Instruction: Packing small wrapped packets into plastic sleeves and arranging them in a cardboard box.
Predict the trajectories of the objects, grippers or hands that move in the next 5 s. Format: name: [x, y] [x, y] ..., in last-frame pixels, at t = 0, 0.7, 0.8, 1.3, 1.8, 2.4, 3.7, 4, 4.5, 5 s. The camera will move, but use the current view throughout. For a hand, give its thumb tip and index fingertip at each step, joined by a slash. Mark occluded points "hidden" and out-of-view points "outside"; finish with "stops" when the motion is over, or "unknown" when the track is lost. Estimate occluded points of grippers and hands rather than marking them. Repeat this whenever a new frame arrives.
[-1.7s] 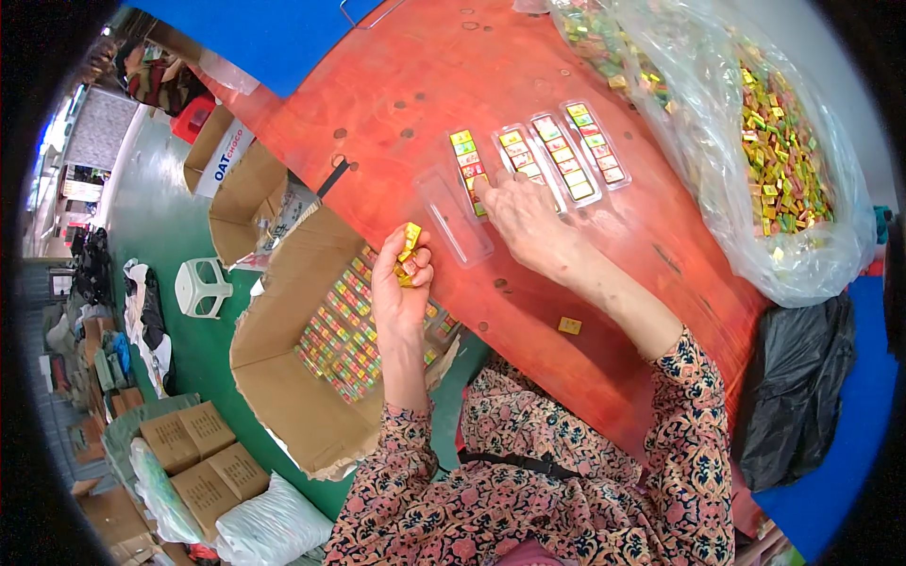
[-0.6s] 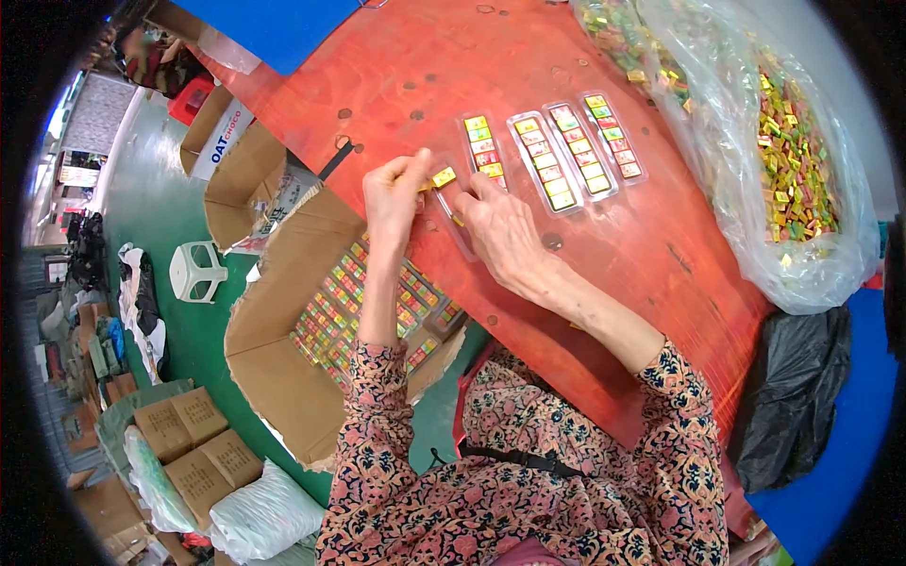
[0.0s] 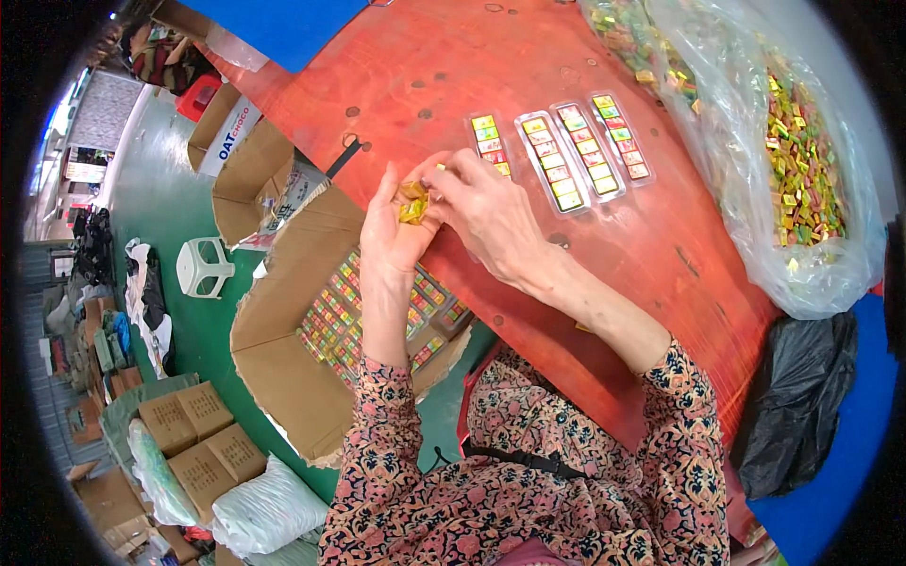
handful of yellow packets: [412, 204] [407, 199] [411, 197] [415, 207] [421, 195] [426, 230] [425, 204] [422, 209] stops
yellow wrapped packet: hidden hidden hidden [489, 204] [484, 212] hidden [549, 276] stops
left hand: [386, 163]/[435, 155] [395, 177]/[427, 157] [397, 176]/[431, 157] [395, 182]/[419, 174] [440, 193]/[438, 175] [429, 207]/[428, 202] [440, 190]/[434, 182] [439, 196]/[434, 187] [442, 194]/[442, 184] [435, 197]/[435, 186]
right hand: [445, 201]/[438, 178] [418, 222]/[426, 196] [415, 222]/[432, 198] [486, 215]/[488, 195] [494, 220]/[489, 199] [489, 202]/[488, 201] [466, 184]/[455, 169] [469, 183]/[453, 167] [470, 178]/[458, 170] [463, 185]/[456, 174]

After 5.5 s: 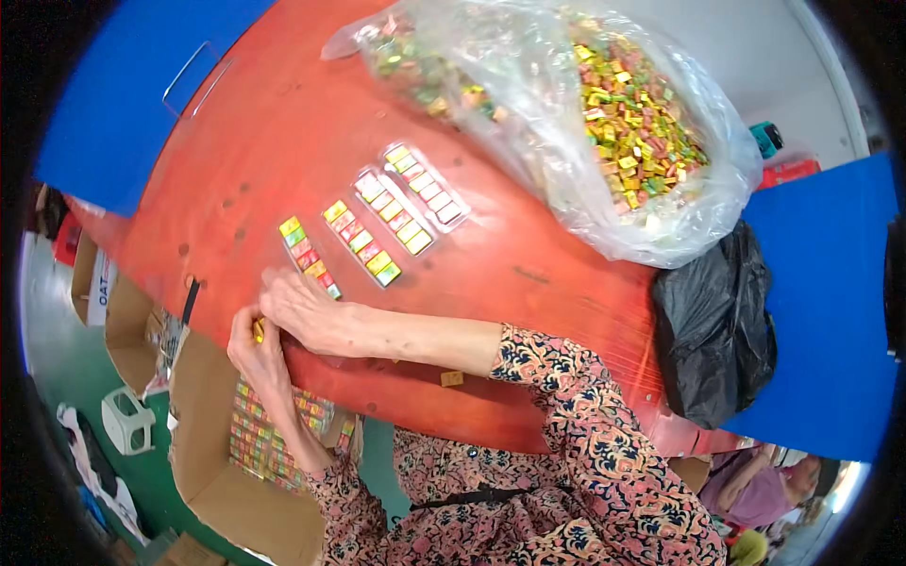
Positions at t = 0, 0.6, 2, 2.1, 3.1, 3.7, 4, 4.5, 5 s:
handful of yellow packets: [259, 331] [296, 264] hidden hidden hidden hidden hidden hidden hidden
large clear bag of packets: [587, 120] [587, 120] [587, 120] [587, 120] [618, 137] [649, 98] [663, 113] [644, 142] [596, 121]
left hand: [269, 313]/[262, 310] [299, 217]/[311, 205] [600, 134]/[599, 85] [599, 131]/[598, 83] [598, 254]/[609, 242] [684, 13]/[680, 9] [637, 94]/[642, 91] [630, 254]/[628, 238] [628, 230]/[632, 196]
right hand: [283, 314]/[282, 308] [620, 140]/[618, 127] [621, 112]/[623, 91] [637, 115]/[636, 93] [681, 292]/[685, 223] [748, 85]/[748, 86] [737, 155]/[739, 148] [686, 268]/[676, 247] [639, 220]/[651, 193]

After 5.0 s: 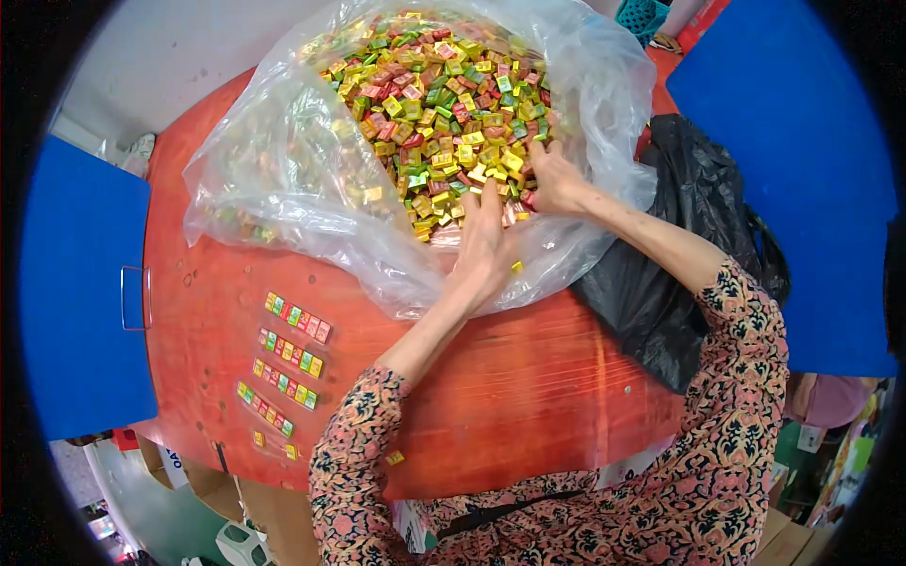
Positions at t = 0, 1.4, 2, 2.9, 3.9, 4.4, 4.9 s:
handful of mixed-color packets: hidden [441, 345] [447, 431] [357, 478] [355, 474] [346, 475] [346, 477]
red wrapped packet: hidden hidden [288, 438] [280, 452] [279, 460] stops
yellow wrapped packet: hidden hidden hidden [314, 480] [276, 448] [271, 458] [271, 458]
green wrapped packet: hidden hidden hidden hidden [325, 482] [311, 484] [260, 451]
left hand: [512, 228]/[497, 188] [399, 318]/[420, 311] [421, 413]/[446, 414] [333, 469]/[354, 463] [331, 464]/[352, 458] [316, 464]/[337, 456] [318, 464]/[336, 459]
right hand: [535, 195]/[537, 155] [460, 360]/[432, 331] [294, 419]/[287, 410] [287, 430]/[284, 426] [281, 432]/[277, 433] [327, 467]/[328, 458] [273, 429]/[268, 427]

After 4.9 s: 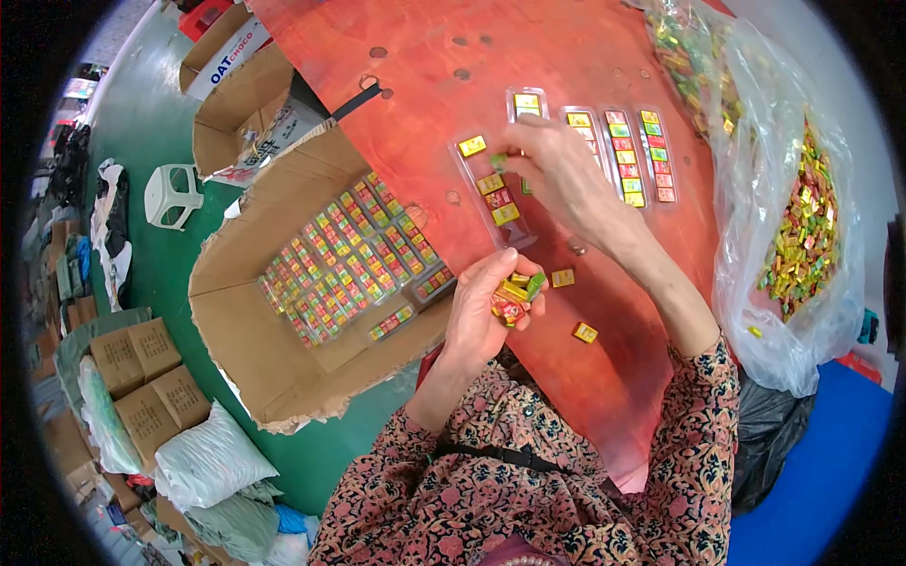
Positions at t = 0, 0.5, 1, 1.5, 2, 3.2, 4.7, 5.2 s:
handful of mixed-color packets: [515, 297] [519, 300] [516, 296] [517, 295] [511, 287] [509, 282] stops
green wrapped packet: [498, 161] [476, 160] stops
red wrapped packet: hidden hidden hidden hidden hidden [503, 185] [480, 172] [489, 180]
left hand: [503, 250]/[530, 271] [506, 256]/[530, 278] [498, 252]/[533, 267] [499, 253]/[531, 270] [493, 248]/[531, 252] [487, 245]/[528, 243] stops
right hand: [512, 164]/[507, 155] [501, 164]/[493, 154] [538, 182]/[531, 175] [509, 172]/[496, 161] [591, 231]/[591, 229] [523, 198]/[523, 185] [497, 153]/[481, 142] [498, 152]/[473, 138]

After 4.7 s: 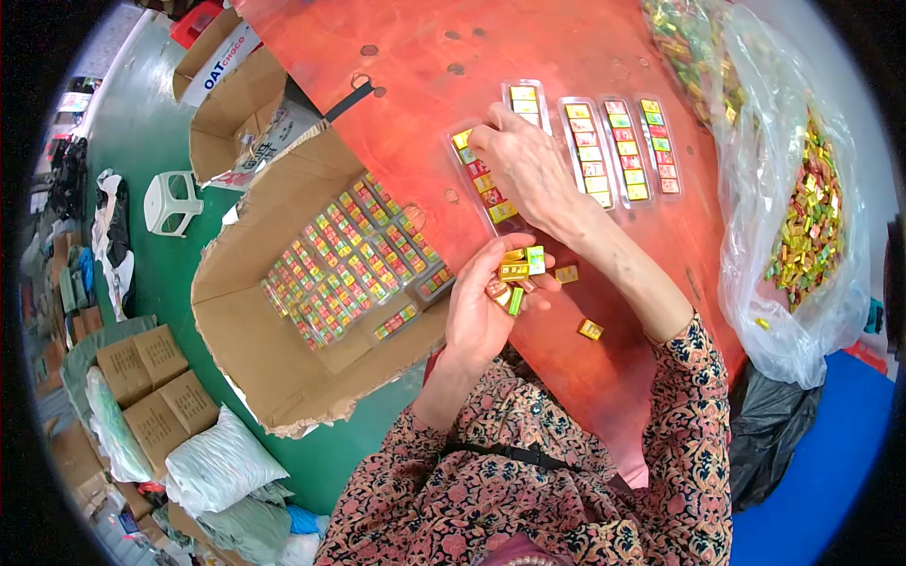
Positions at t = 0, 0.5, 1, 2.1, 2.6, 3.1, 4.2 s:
handful of mixed-color packets: [514, 277] [513, 277] [514, 287] [513, 290] [503, 294] [503, 295] [513, 289]
right hand: [494, 149]/[477, 137] [495, 147]/[469, 134] [533, 157]/[519, 144] [541, 262]/[534, 240] [534, 298]/[524, 270] [530, 279]/[535, 266] [531, 115]/[512, 111]

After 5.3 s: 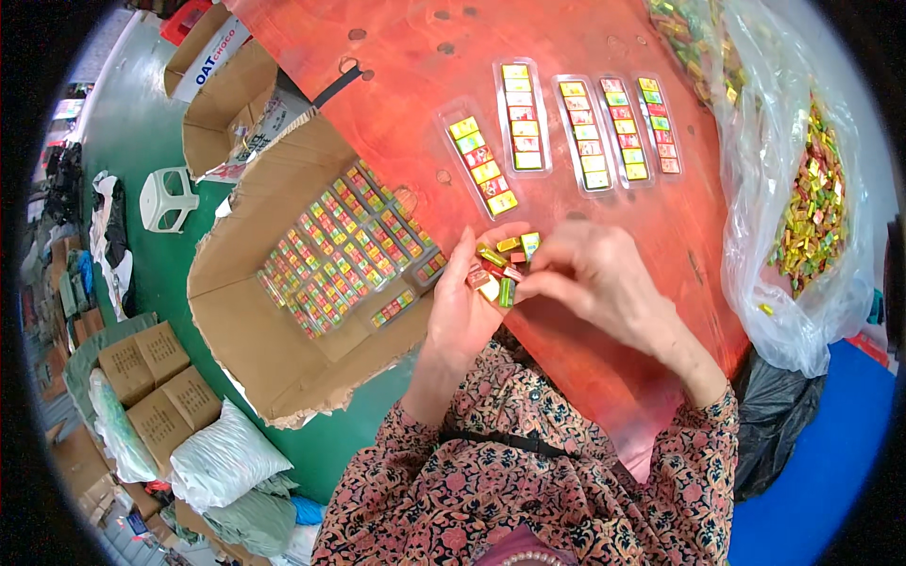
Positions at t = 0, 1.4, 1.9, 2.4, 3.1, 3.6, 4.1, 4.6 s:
handful of mixed-color packets: [501, 267] [511, 268] [504, 266] [521, 278] [541, 288] [531, 277] [469, 258] [542, 257]
yellow wrapped packet: [568, 255] [568, 255] [568, 255] hidden hidden hidden [546, 248] hidden
red wrapped packet: [514, 275] [458, 116] stops
left hand: [466, 228]/[525, 226] [473, 229]/[530, 227] [470, 229]/[526, 229] [491, 237]/[542, 238] [524, 245]/[561, 246] [515, 240]/[542, 239] [448, 218]/[471, 213] [521, 219]/[551, 219]
right hand: [539, 275]/[545, 264] [477, 119]/[482, 115] [577, 201]/[572, 212] [570, 260]/[548, 258] [610, 282]/[606, 260] [605, 294]/[621, 267] [536, 267]/[569, 219] [612, 232]/[611, 229]

